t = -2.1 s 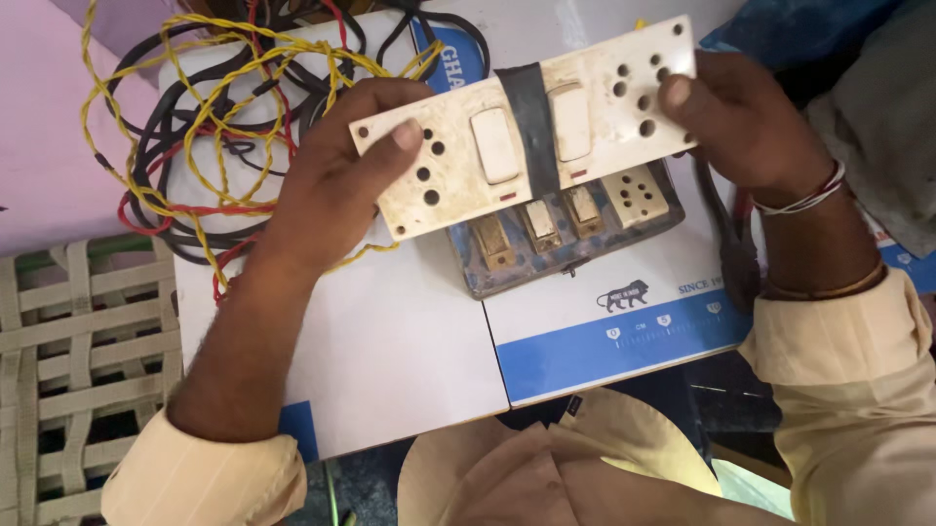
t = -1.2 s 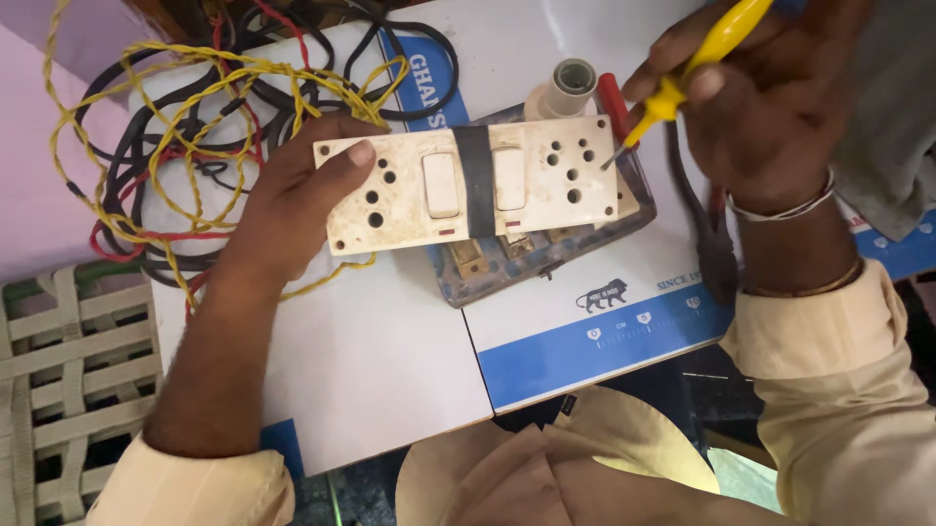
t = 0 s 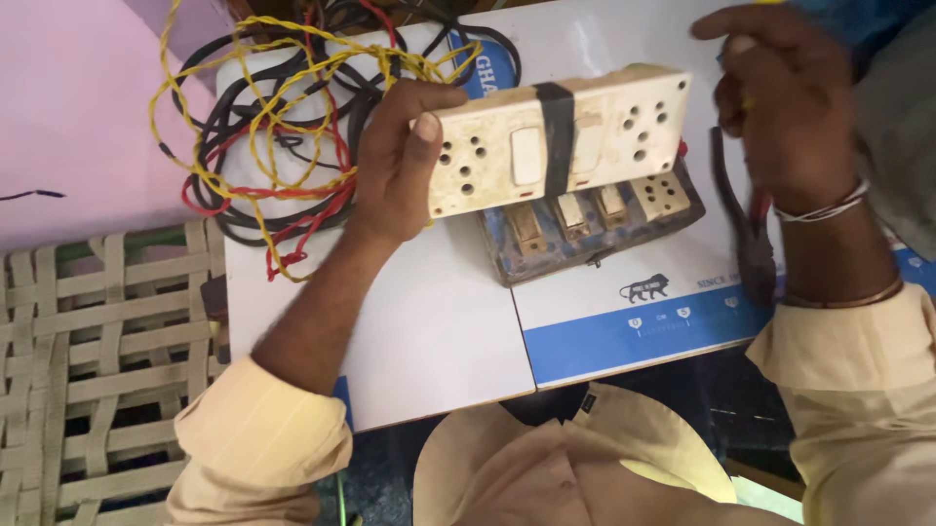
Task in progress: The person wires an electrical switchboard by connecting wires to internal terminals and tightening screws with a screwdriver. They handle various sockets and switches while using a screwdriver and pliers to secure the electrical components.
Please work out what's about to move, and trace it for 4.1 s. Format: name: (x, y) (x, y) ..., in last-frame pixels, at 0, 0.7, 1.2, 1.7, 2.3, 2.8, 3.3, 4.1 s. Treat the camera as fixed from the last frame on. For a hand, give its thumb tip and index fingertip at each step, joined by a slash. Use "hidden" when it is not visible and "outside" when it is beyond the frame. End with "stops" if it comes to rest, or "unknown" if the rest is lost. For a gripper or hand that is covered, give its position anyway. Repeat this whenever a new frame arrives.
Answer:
white switchboard with black tape: (556, 139) (600, 59) (601, 58) (579, 58) (580, 62) (574, 69) (559, 99) (565, 136)
yellow fish-shaped tester screwdriver: (753, 66) hidden hidden hidden hidden hidden (735, 107) (547, 58)
left hand: (430, 121)/(456, 105) (477, 150)/(491, 65) (473, 186)/(492, 74) (502, 171)/(460, 58) (504, 155)/(477, 62) (505, 166)/(459, 51) (458, 112)/(427, 52) (490, 129)/(464, 88)
right hand: (739, 45)/(714, 47) outside outside (710, 6)/(709, 8) (701, 17)/(699, 19) (695, 24)/(690, 23) (725, 53)/(711, 72) (576, 41)/(570, 42)

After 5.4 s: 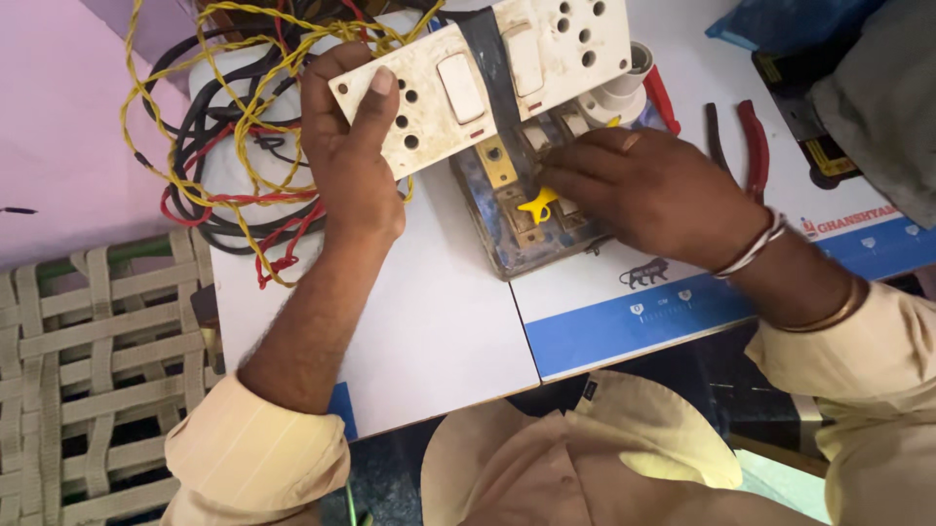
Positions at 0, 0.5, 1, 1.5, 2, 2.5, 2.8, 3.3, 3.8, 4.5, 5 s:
white switchboard with black tape: (487, 76) (502, 73) (507, 79) (515, 81) (520, 82) (510, 76) (513, 84) (525, 86) (527, 85) (548, 105) (547, 115)
yellow fish-shaped tester screwdriver: (563, 184) (575, 169) (575, 169) (575, 169) (575, 169) (575, 169) (575, 169) (575, 169) (575, 169) (575, 169) (579, 195)
red screwdriver handle: (660, 99) (660, 99) (752, 11) hidden hidden (635, 45) hidden hidden hidden (580, 203) (585, 222)
metal screwdriver shaft: hidden hidden (729, 107) (606, 1) (505, 50) (503, 9) hidden hidden hidden hidden (760, 159)
left hand: (381, 78)/(366, 55) (398, 75)/(380, 54) (407, 82)/(385, 53) (434, 94)/(387, 47) (433, 92)/(406, 63) (413, 78)/(394, 63) (417, 79)/(403, 65) (421, 85)/(409, 67) (420, 82)/(410, 68) (446, 105)/(435, 82) (456, 114)/(444, 100)
right hand: (594, 204)/(542, 170) (695, 116)/(701, 90) (738, 46)/(734, 39) (745, 24)/outside (613, 76)/(685, 25) (615, 62)/(667, 42) outside/(654, 10) outside/(751, 10) (820, 57)/(822, 29) (603, 229)/(563, 186) (623, 217)/(593, 192)

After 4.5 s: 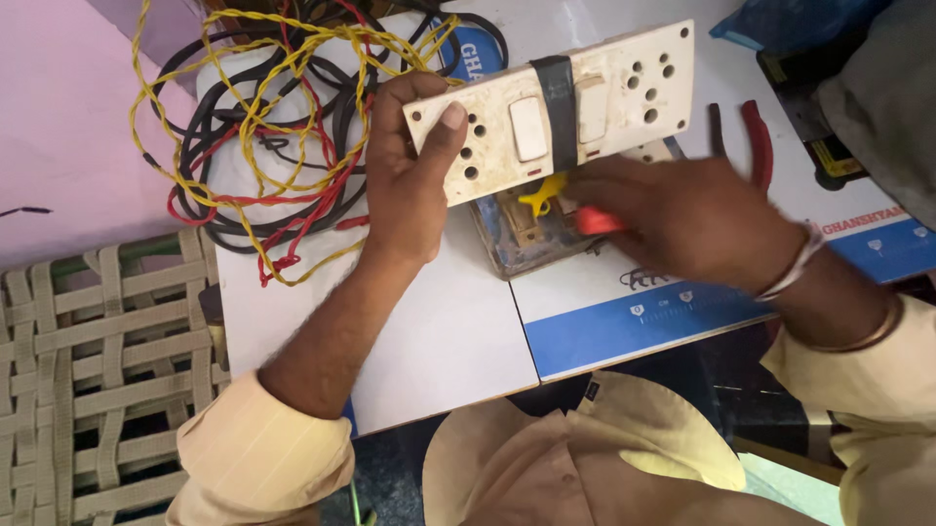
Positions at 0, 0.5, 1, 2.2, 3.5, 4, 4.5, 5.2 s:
white switchboard with black tape: (556, 111) (554, 120) (573, 123) (566, 100) (563, 90) stops
yellow fish-shaped tester screwdriver: (556, 187) (599, 213) (650, 199) (591, 282) stops
red screwdriver handle: (600, 221) (624, 249) (714, 295) (544, 264) (752, 3) (703, 82) (607, 125) (623, 152)
metal screwdriver shaft: hidden (772, 167) (808, 181) (669, 200) (614, 135) (431, 135) (418, 165) (449, 126)
blue-grey test box with switches and bulb holder: (553, 207) (553, 207) (553, 207) (573, 176) (552, 191) stops
left hand: (455, 114)/(443, 90) (464, 122)/(451, 108) (493, 138)/(463, 108) (500, 142)/(445, 54) (536, 206)/(546, 198) (496, 156)/(472, 141) (485, 161)/(457, 154) (395, 113)/(424, 115)
right hand: (612, 235)/(572, 193) (633, 223)/(603, 199) (670, 264)/(680, 237) (566, 259)/(537, 237) (744, 2)/(693, 21) (751, 74)/(716, 65) (648, 117)/(625, 97) (601, 185)/(625, 134)

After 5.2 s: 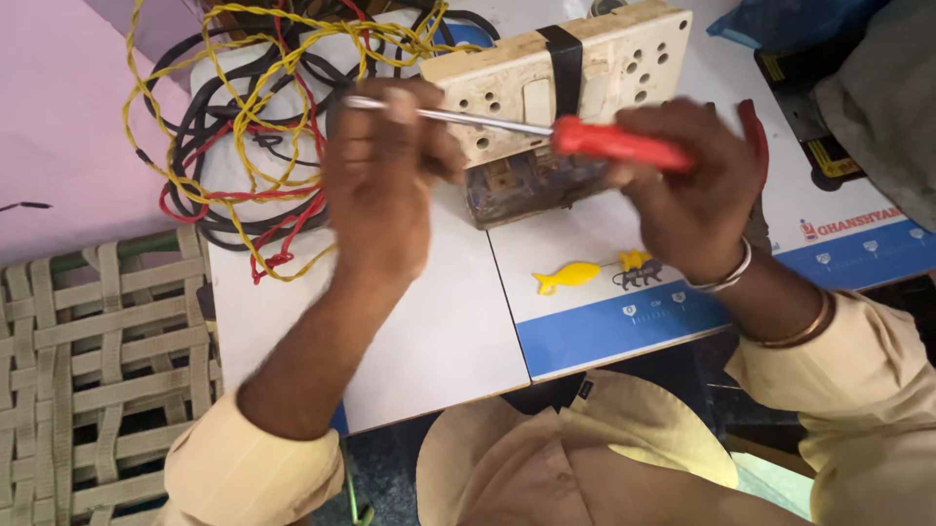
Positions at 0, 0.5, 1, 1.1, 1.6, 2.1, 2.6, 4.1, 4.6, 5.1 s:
white switchboard with black tape: (562, 80) (562, 80) (562, 80) (562, 80) (570, 82) (580, 80) (581, 79) (580, 79) (579, 78) (587, 79)
red screwdriver handle: (623, 145) (610, 164) (688, 147) (719, 126) (617, 190) (590, 194) (511, 174) (535, 223) (541, 224) (579, 221)
metal screwdriver shaft: (450, 117) (481, 150) (520, 151) (541, 113) (501, 125) (487, 119) (472, 129) (474, 141) (474, 138) (488, 141)
left hand: (397, 103)/(425, 106) (476, 148)/(493, 155) (502, 161)/(529, 139) (470, 143)/(474, 91) (477, 124)/(426, 42) (482, 126)/(437, 39) (479, 123)/(470, 67) (479, 140)/(475, 75) (486, 136)/(479, 73) (490, 142)/(483, 82)
right hand: (601, 178)/(625, 127) (629, 153)/(595, 170) (657, 198)/(687, 123) (715, 176)/(739, 105) (586, 199)/(613, 174) (559, 204)/(592, 182) (545, 219)/(517, 179) (537, 264)/(527, 254) (523, 253)/(565, 208) (562, 241)/(556, 237)

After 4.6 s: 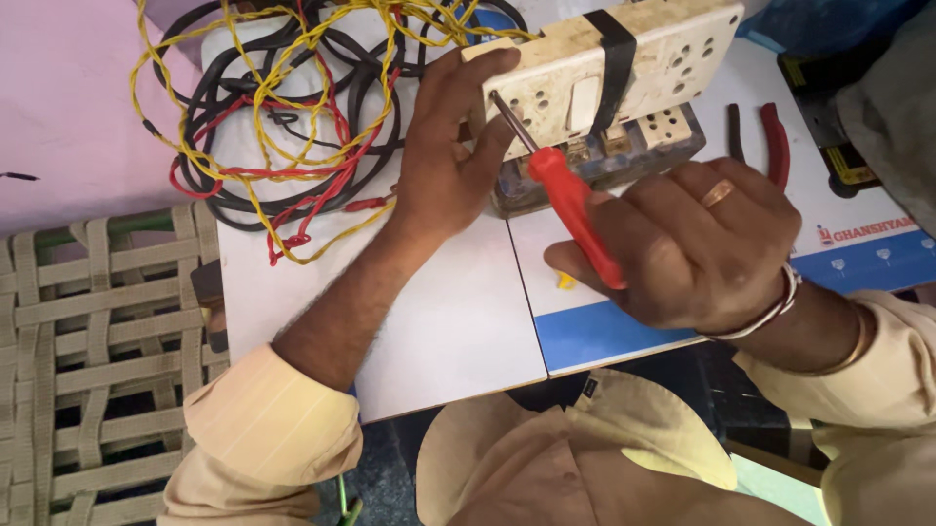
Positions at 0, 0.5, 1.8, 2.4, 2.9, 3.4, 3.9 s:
red screwdriver handle: (576, 216) (616, 214) (581, 234) (645, 210) (625, 209) (567, 198) (587, 232)
metal screwdriver shaft: (513, 123) (527, 127) (520, 130) (552, 131) (536, 126) (524, 132) (526, 130)
right hand: (553, 245)/(605, 201) (593, 234)/(593, 230) (549, 272)/(593, 228) (636, 218)/(670, 205) (615, 213)/(641, 202) (600, 243)/(593, 230) (533, 237)/(607, 215)

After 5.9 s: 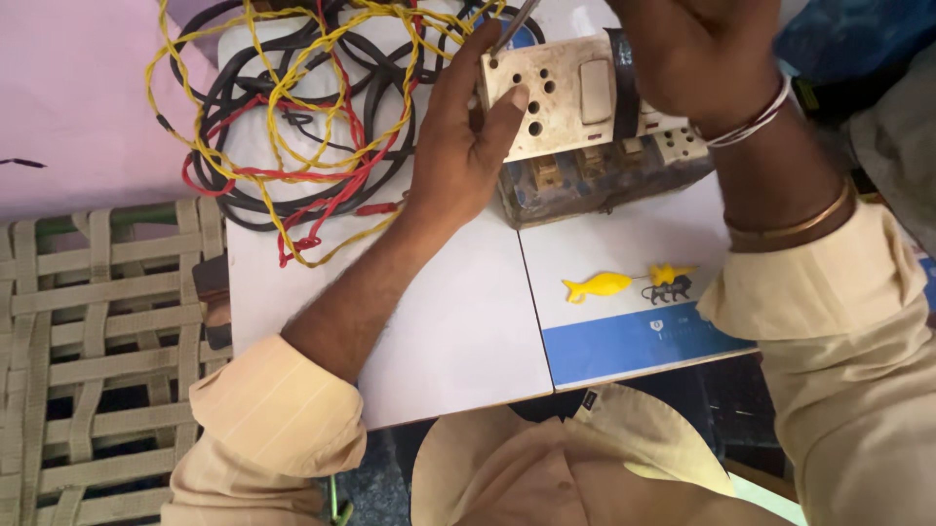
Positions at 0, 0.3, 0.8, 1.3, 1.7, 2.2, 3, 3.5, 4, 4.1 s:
metal screwdriver shaft: hidden (513, 26) (515, 33) (526, 24) (512, 44) (519, 39) (527, 45) (526, 50) outside (783, 3)
left hand: (518, 98)/(487, 30) (516, 99)/(492, 37) (518, 98)/(495, 28) (532, 118)/(496, 25) (538, 131)/(496, 30) (539, 129)/(501, 36) (548, 126)/(509, 45) (539, 131)/(499, 35) (524, 123)/(496, 56) (514, 112)/(494, 50)

